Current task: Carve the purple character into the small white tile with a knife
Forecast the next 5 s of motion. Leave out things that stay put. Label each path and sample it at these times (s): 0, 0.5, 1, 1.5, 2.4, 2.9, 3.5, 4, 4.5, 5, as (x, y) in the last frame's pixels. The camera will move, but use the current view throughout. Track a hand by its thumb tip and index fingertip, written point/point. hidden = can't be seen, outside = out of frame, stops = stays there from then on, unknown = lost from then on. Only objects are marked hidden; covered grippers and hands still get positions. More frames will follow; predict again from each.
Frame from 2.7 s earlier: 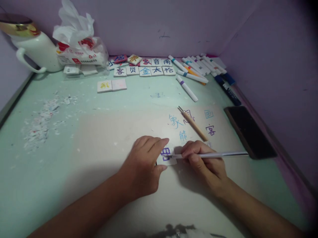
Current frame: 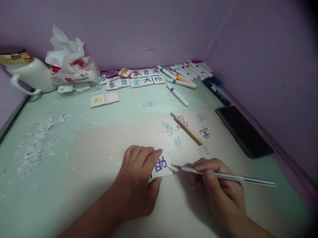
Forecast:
small white tile with purple character: (161, 166) (161, 164) (160, 167) (160, 168) (160, 168) (160, 169) (160, 168) (161, 169) (161, 169) (155, 169)
silver craft knife: (222, 176) (220, 182) (206, 194) (215, 192) (204, 199) (208, 196) (207, 169) (205, 155) (205, 158) (198, 155)
left hand: (155, 176)/(163, 154) (156, 176)/(162, 154) (160, 178)/(161, 156) (160, 179)/(161, 157) (159, 179)/(161, 157) (161, 178)/(161, 157) (163, 179)/(162, 157) (162, 178)/(163, 158) (163, 179)/(161, 158) (150, 162)/(147, 145)
right hand: (204, 171)/(195, 174) (198, 175)/(190, 174) (187, 185)/(179, 183) (191, 183)/(183, 181) (179, 185)/(173, 185) (183, 184)/(177, 187) (194, 165)/(185, 168) (202, 147)/(191, 157) (203, 149)/(190, 154) (185, 154)/(180, 148)

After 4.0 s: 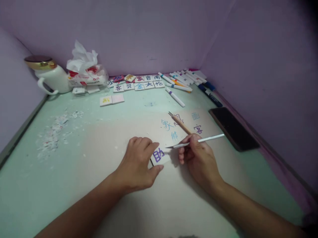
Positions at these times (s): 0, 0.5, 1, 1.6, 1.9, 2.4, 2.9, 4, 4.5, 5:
small white tile with purple character: (160, 156) (159, 156) (155, 155) (155, 156) (154, 154) (155, 156) (155, 156) (151, 151) stops
silver craft knife: (195, 141) (194, 143) (189, 141) (185, 152) (178, 138) (178, 138) (175, 140) (168, 140) (168, 141) (169, 146)
left hand: (160, 164)/(161, 148) (161, 166)/(160, 148) (151, 148)/(148, 137) (147, 147)/(150, 138) (156, 161)/(155, 141) (144, 143)/(151, 137) (157, 158)/(155, 141) (154, 157)/(154, 141) (156, 156)/(154, 141) (154, 155)/(154, 140)
right hand: (192, 134)/(184, 144) (192, 134)/(184, 142) (178, 141)/(175, 137) (181, 145)/(174, 139) (177, 138)/(173, 135) (182, 141)/(174, 138) (178, 142)/(172, 140) (171, 139)/(168, 141) (169, 140)/(167, 142) (177, 147)/(169, 147)

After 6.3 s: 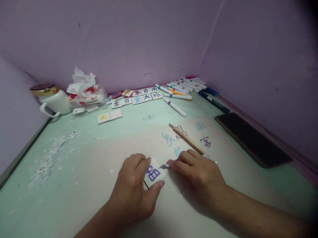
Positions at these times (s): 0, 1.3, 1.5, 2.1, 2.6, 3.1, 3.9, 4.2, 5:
left hand: (157, 178)/(152, 163) (157, 177)/(153, 163) (158, 176)/(152, 163) (158, 177)/(153, 162) (158, 177)/(153, 162) (158, 177)/(154, 162) (158, 178)/(155, 162) (158, 177)/(156, 160) (158, 180)/(159, 162)
right hand: (178, 165)/(170, 168) (172, 160)/(170, 167) (171, 158)/(170, 166) (172, 162)/(167, 163) (172, 163)/(168, 164) (172, 162)/(169, 166) (177, 161)/(174, 164) (178, 160)/(174, 162) (172, 164)/(175, 167)

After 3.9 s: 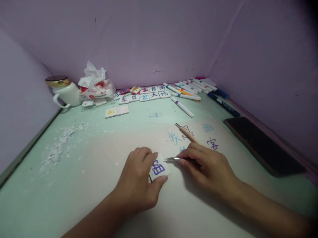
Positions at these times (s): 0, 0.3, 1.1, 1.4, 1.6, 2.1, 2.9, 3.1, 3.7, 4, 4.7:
silver craft knife: (177, 159) (176, 159) (175, 162) (175, 162) (175, 163) (177, 162) (176, 164) (176, 164) (176, 163) (176, 167) (176, 158)
right hand: (182, 159)/(178, 162) (183, 159)/(178, 161) (177, 162)/(180, 165) (179, 161)/(182, 167) (179, 163)/(183, 169) (180, 159)/(181, 163) (180, 162)/(184, 168) (180, 162)/(183, 167) (181, 162)/(186, 168) (180, 165)/(188, 172) (187, 160)/(178, 159)

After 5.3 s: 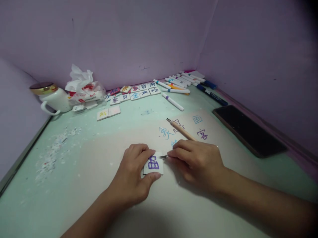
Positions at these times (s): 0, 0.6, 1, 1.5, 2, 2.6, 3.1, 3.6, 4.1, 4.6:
small white tile with purple character: (154, 164) (155, 173) (155, 184) (154, 188) (177, 169) (179, 152) (185, 137) (221, 123) (240, 118) (282, 112)
silver craft knife: (169, 157) (173, 166) (180, 175) (187, 185) (199, 165) (188, 144) (195, 134) (243, 123) (265, 120) outside
wooden-handled carving tool: (182, 131) (182, 131) (182, 131) (182, 131) (182, 131) (178, 134) (188, 124) (223, 107) (245, 99) (301, 85)
left hand: (156, 170)/(156, 154) (156, 182)/(157, 163) (156, 194)/(156, 173) (159, 195)/(155, 176) outside/(155, 196) outside outside (78, 141)/(71, 128) (187, 184)/(184, 156) (176, 173)/(168, 147)
right hand: (172, 156)/(170, 157) (176, 165)/(172, 166) (180, 174)/(175, 175) (175, 194)/(173, 180) (185, 171)/(195, 178) (185, 146)/(184, 147) (194, 139)/(191, 137) (223, 127)/(218, 121) (244, 120)/(238, 120) (294, 112)/(274, 118)

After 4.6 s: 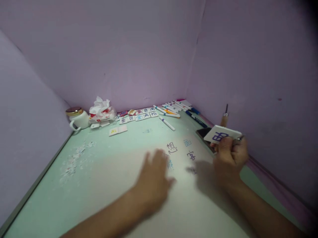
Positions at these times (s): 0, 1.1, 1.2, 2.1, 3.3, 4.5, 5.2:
small white tile with purple character: (221, 136) (216, 140) (214, 140) (190, 145) (200, 140) stops
silver craft knife: (240, 138) (234, 142) (231, 141) (196, 159) (203, 154) stops
wooden-handled carving tool: (224, 122) (219, 124) (214, 126) (191, 150) (198, 147) (196, 145) (195, 143)
left hand: (167, 176)/(163, 158) (206, 160)/(198, 146) (192, 152)/(186, 143) unknown
right hand: (224, 136)/(220, 139) (220, 139)/(217, 136) (216, 138)/(213, 137) (192, 141)/(186, 144) (199, 139)/(199, 141) (198, 142)/(195, 141) (195, 141)/(195, 143)

